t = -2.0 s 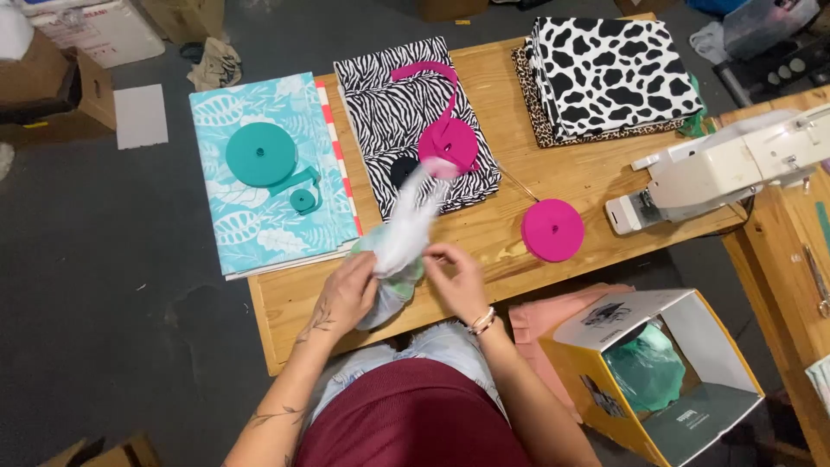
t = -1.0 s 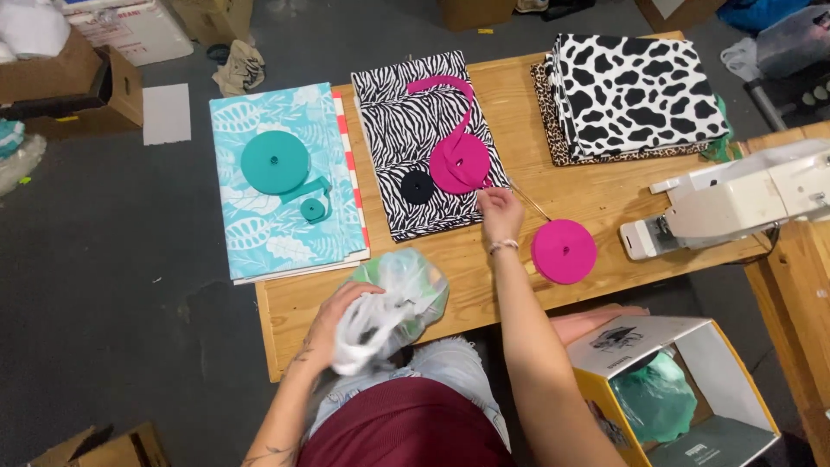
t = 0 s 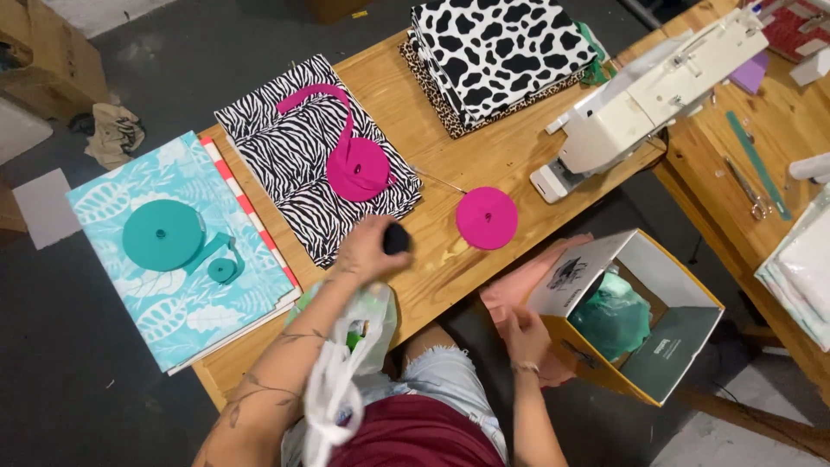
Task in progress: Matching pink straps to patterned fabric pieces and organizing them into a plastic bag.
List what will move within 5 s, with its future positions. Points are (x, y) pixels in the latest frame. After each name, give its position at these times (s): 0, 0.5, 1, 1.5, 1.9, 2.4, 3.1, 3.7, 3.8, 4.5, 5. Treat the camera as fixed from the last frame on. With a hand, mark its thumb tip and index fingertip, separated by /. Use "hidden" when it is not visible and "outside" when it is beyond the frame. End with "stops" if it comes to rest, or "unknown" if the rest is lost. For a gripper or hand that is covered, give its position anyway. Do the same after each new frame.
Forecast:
small black strap roll: (396, 240) (411, 256) stops
left hand: (408, 262)/(398, 225) (413, 254)/(410, 233) (369, 176)/(358, 169) (408, 91)/(407, 96) (476, 88)/(467, 88) (469, 59)/(467, 48) (453, 79)/(450, 74) (464, 75)/(452, 60) (473, 82)/(450, 51) (477, 92)/(450, 55) (477, 90)/(450, 54)
right hand: (509, 309)/(514, 309) (462, 244)/(461, 236) (428, 148)/(426, 142) (426, 107)/(432, 91) (469, 105)/(465, 112) (472, 107)/(477, 115) (469, 117)/(469, 130) stops

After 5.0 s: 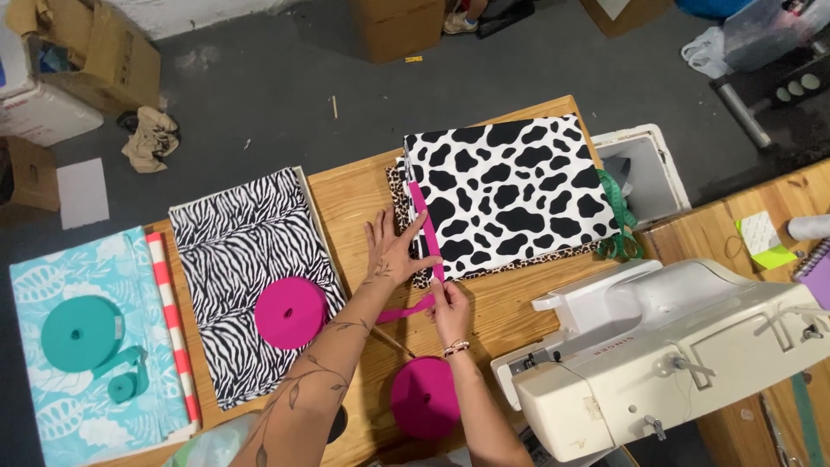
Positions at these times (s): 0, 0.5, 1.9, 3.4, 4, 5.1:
cow-print and leopard-print fabric stack: (507, 196) (507, 196) (507, 196) (500, 201) (469, 206) (435, 215)
left hand: (443, 263)/(426, 210) (384, 373)/(387, 360) (446, 265)/(434, 222) (417, 269)/(397, 242) (376, 261)/(364, 223) (327, 224)/(327, 220)
right hand: (435, 282)/(431, 295) (429, 282)/(431, 295) (443, 279)/(442, 282) (472, 270)/(517, 277) (447, 286)/(453, 287) (378, 210)/(349, 180)

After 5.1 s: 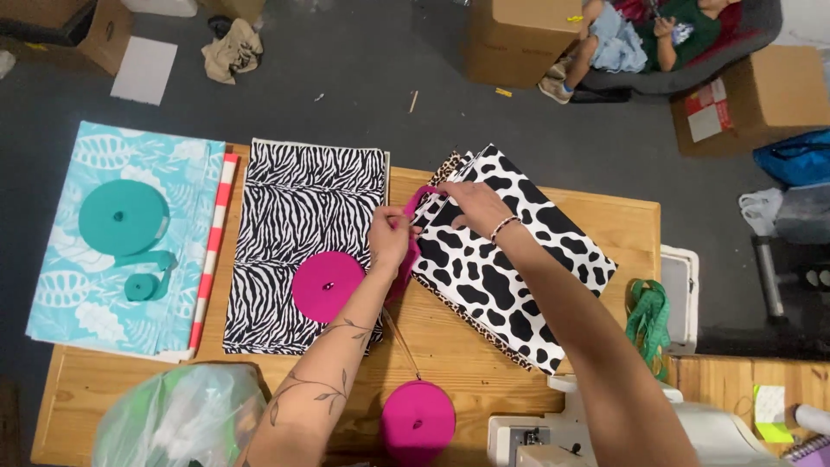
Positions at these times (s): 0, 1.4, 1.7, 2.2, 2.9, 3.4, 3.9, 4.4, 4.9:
left hand: (407, 220)/(407, 215) (446, 221)/(451, 220) (454, 234)/(458, 229) (442, 220)/(448, 215) (453, 219)/(450, 211) (449, 223)/(449, 211) (440, 220)/(438, 218) (439, 231)/(434, 230) (435, 234)/(425, 239)
right hand: (452, 226)/(439, 187) (463, 226)/(469, 203) (461, 220)/(445, 202) (458, 206)/(455, 203) (462, 207)/(461, 202) (462, 212)/(452, 207) (447, 213)/(452, 212) (443, 208)/(455, 201) (449, 202)/(461, 177)

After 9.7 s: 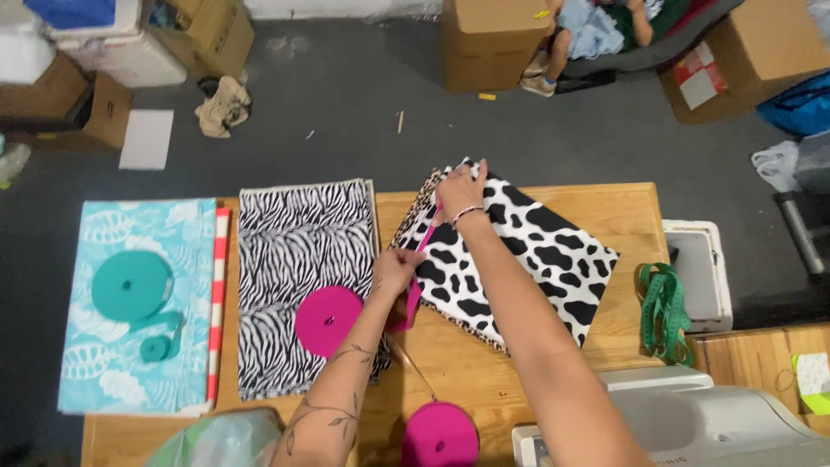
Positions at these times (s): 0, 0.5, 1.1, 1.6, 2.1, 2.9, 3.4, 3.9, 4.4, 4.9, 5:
pink strap roll with loose tail: (329, 320) (331, 325) (284, 348) (257, 379) (256, 372) stops
left hand: (426, 256)/(420, 259) (370, 368)/(339, 287) (323, 352)/(267, 317) (316, 380)/(252, 336) (328, 409)/(327, 389) (285, 359)/(301, 358) (338, 382)/(320, 350) (319, 372)/(324, 347) (312, 366)/(313, 358) (335, 403)/(319, 358) (343, 403)/(321, 355)
right hand: (436, 224)/(441, 203) (440, 238)/(446, 228) (396, 363)/(397, 348) (491, 341)/(477, 352) (373, 367)/(380, 360) (373, 380)/(375, 368) (375, 366)/(390, 348) (354, 378)/(349, 363) (365, 381)/(380, 370) (350, 378)/(355, 364) (338, 383)/(341, 371)

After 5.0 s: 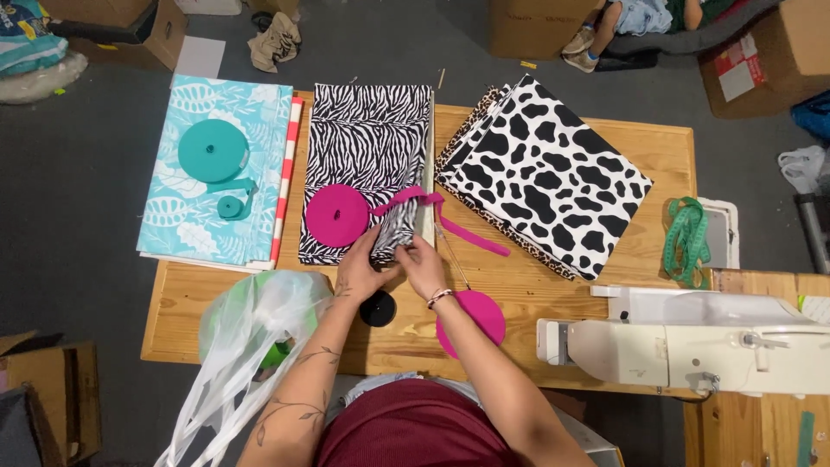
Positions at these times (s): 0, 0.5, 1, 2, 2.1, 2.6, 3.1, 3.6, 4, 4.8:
left hand: (396, 269)/(380, 226) (347, 238)/(349, 243) (347, 234)/(348, 244) (343, 238)/(349, 243) (343, 238)/(348, 242) (345, 236)/(351, 243) (345, 237)/(351, 245) (365, 233)/(363, 233) (411, 313)/(407, 273) (389, 347)/(383, 314)
right hand: (395, 249)/(395, 244) (425, 242)/(421, 233) (460, 251)/(463, 234) (464, 242)/(465, 238) (463, 241)/(465, 237) (463, 241)/(465, 239) (463, 242)/(464, 240) (466, 237)/(471, 233) (430, 202)/(436, 200) (315, 245)/(319, 188)

